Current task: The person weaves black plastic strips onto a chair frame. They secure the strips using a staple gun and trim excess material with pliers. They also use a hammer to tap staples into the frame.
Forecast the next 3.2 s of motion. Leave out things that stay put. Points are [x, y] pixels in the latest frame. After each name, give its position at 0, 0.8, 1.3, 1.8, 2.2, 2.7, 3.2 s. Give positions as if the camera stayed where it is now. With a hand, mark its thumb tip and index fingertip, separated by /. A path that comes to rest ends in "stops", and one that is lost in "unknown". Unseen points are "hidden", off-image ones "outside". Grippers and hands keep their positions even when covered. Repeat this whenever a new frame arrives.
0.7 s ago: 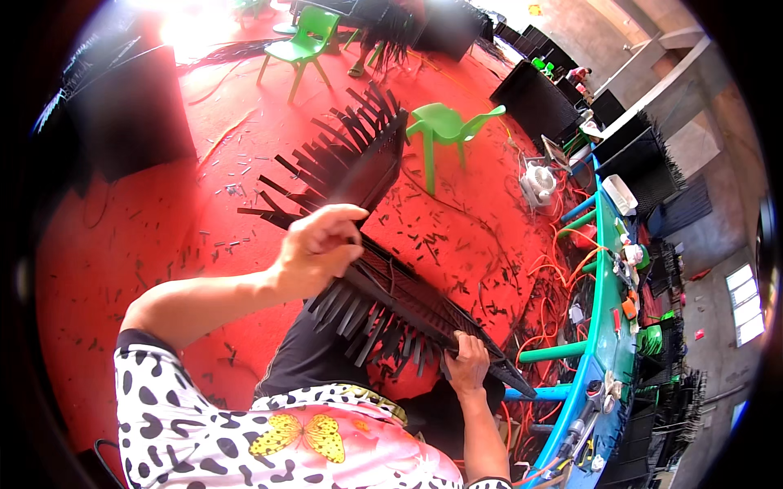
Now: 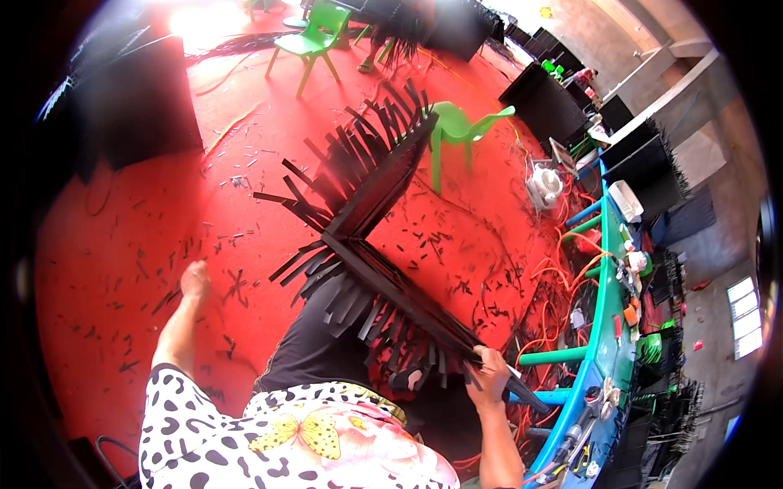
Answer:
black woven chair frame with loose strips: [379, 263] [451, 270] [463, 280] [470, 274] [465, 267] [465, 273] [460, 269]
left hand: [202, 270]/[203, 268] [321, 292]/[331, 286] [445, 405]/[464, 400] [502, 311]/[510, 298] [498, 311]/[503, 294] [495, 324]/[506, 300] [505, 319]/[506, 301]
right hand: [463, 360]/[474, 349] [495, 315]/[510, 300] [504, 311]/[509, 306] [520, 302]/[525, 301] [514, 320]/[516, 321] [537, 320]/[532, 333] [549, 284]/[543, 293]

